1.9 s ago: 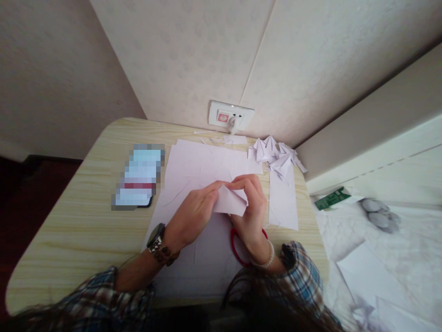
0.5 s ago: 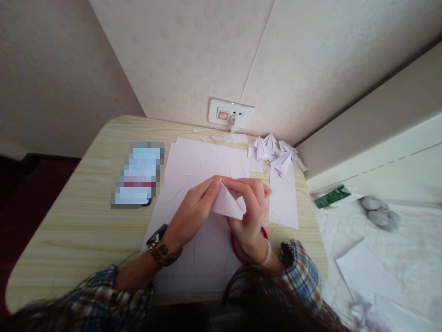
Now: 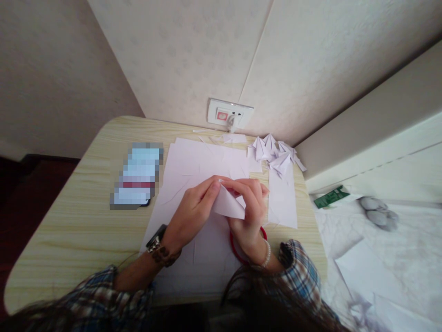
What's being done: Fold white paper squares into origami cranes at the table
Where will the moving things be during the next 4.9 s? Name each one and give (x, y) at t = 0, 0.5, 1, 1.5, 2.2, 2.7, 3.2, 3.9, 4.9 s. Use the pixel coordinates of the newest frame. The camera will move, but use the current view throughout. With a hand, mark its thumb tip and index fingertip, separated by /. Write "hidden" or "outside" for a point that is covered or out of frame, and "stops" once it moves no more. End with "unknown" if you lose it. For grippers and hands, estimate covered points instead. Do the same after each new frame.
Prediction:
partly folded white paper square: (227, 203) (226, 203) (222, 192) (216, 189) (218, 183) (218, 184) (226, 184) (228, 191) (223, 186)
left hand: (222, 180)/(234, 182) (222, 181)/(233, 184) (214, 173)/(228, 176) (207, 169)/(219, 172) (210, 170)/(219, 174) (208, 169)/(218, 175) (226, 183)/(222, 185) (235, 204)/(229, 193) (216, 183)/(217, 190)
right hand: (229, 198)/(220, 185) (230, 197)/(227, 190) (232, 191)/(226, 188) (218, 193)/(220, 186) (227, 181)/(232, 183) (226, 182)/(228, 185) (237, 178)/(239, 173) (242, 176)/(244, 180) (231, 181)/(233, 182)

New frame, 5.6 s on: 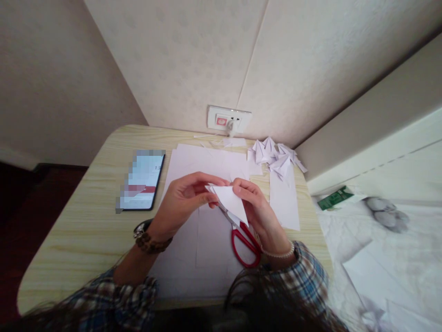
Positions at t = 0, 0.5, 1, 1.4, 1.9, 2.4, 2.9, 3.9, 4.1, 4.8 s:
partly folded white paper square: (231, 201) (227, 197) (222, 182) (218, 179) (222, 178) (230, 177) (226, 181) (218, 182) stops
left hand: (223, 195)/(223, 187) (217, 183)/(220, 177) (227, 196)/(223, 182) (214, 187)/(216, 180) (215, 184)/(198, 176) (216, 185)/(201, 179) (209, 181)/(200, 185) (216, 187)/(205, 183) (218, 185)/(206, 179) (226, 194)/(217, 183)
right hand: (233, 188)/(236, 198) (232, 185)/(235, 195) (230, 182)/(234, 193) (223, 187)/(227, 192) (218, 189)/(221, 198) (224, 186)/(226, 192) (219, 189)/(223, 195) (217, 189)/(217, 186) (222, 186)/(226, 195) (233, 182)/(235, 191)

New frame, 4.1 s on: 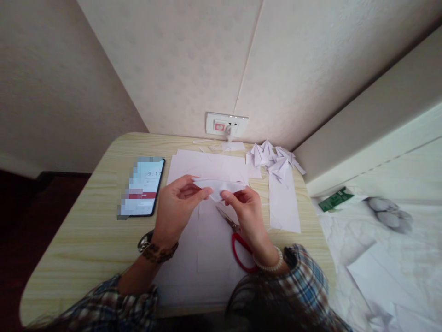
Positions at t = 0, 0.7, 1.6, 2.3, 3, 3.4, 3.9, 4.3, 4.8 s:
partly folded white paper square: (218, 188) (216, 190) (227, 199) (208, 200) (214, 195) (219, 201) (224, 208) (220, 196) (217, 192)
left hand: (217, 190)/(205, 184) (225, 198)/(216, 188) (221, 199)/(219, 199) (211, 186)/(206, 194) (217, 192)/(210, 198) (223, 198)/(220, 204) (222, 202)/(214, 212) (222, 201)/(218, 175) (219, 189)/(220, 180)
right hand: (220, 191)/(225, 199) (231, 187)/(234, 196) (225, 190)/(229, 196) (226, 190)/(230, 199) (228, 187)/(230, 197) (222, 190)/(227, 201) (221, 194)/(224, 203) (226, 187)/(231, 199) (226, 185)/(225, 189)

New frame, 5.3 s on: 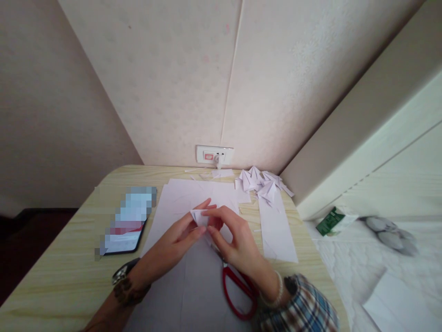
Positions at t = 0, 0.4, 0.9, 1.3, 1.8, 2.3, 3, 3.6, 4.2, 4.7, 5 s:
partly folded white paper square: (204, 221) (207, 242) (211, 236) (195, 224) (200, 225) (203, 227) (202, 219) (204, 218) (203, 217) (204, 216) (204, 214)
left hand: (210, 224)/(213, 203) (212, 228)/(219, 228) (215, 235)/(214, 247) (203, 216)/(200, 224) (208, 222)/(202, 217) (201, 214)/(197, 219) (200, 212)/(199, 204) (210, 228)/(205, 204) (214, 229)/(212, 215) (210, 226)/(209, 210) (210, 223)/(210, 215)
right hand: (208, 228)/(200, 218) (207, 223)/(205, 217) (216, 214)/(217, 224) (210, 219)/(211, 230) (211, 220)/(214, 231) (209, 220)/(208, 229) (207, 227)/(210, 206) (210, 222)/(215, 206) (216, 215)/(207, 209) (207, 222)/(206, 210) (210, 221)/(207, 209)

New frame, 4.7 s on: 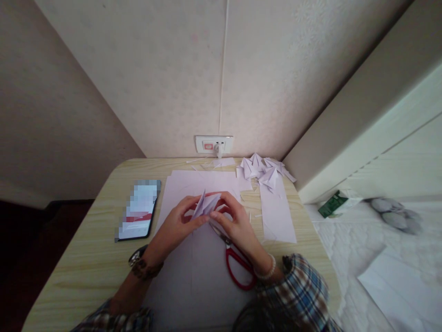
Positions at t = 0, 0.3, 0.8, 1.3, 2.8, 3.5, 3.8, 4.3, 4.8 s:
partly folded white paper square: (205, 206) (206, 203) (206, 204) (205, 205) (205, 205) (208, 220) (206, 216) (207, 210) (207, 210)
left hand: (211, 214)/(211, 199) (210, 211)/(212, 204) (211, 208)/(211, 209) (210, 213)/(204, 194) (197, 200)/(186, 199) (210, 213)/(209, 210) (208, 209)/(206, 208) (209, 207)/(203, 208) (205, 206)/(203, 211)
right hand: (208, 211)/(207, 200) (211, 210)/(207, 199) (218, 205)/(211, 195) (212, 212)/(210, 197) (217, 203)/(214, 203) (212, 212)/(206, 208) (210, 211)/(210, 198) (207, 214)/(214, 196) (210, 210)/(214, 202)

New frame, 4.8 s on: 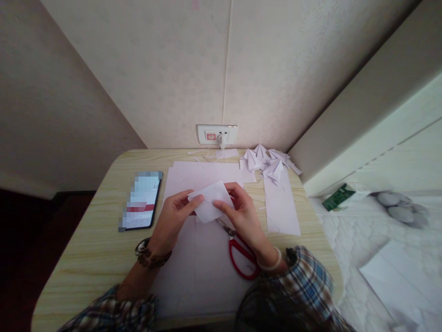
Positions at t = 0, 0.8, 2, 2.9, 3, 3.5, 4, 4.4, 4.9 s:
partly folded white paper square: (210, 201) (205, 199) (209, 203) (216, 210) (217, 209) (215, 211) (214, 213) (214, 213) (214, 216)
left hand: (208, 197)/(206, 202) (208, 195)/(204, 195) (212, 202)/(210, 197) (222, 207)/(218, 204) (223, 208)/(217, 205) (225, 210)/(218, 205) (223, 208)/(216, 207) (222, 207)/(214, 208) (223, 209)/(214, 212)
right hand: (213, 201)/(217, 193) (214, 201)/(220, 192) (221, 196)/(223, 198) (224, 195)/(231, 200) (223, 195)/(231, 201) (222, 197)/(228, 203) (219, 195)/(220, 192) (220, 195)/(221, 201) (218, 196)/(220, 200)

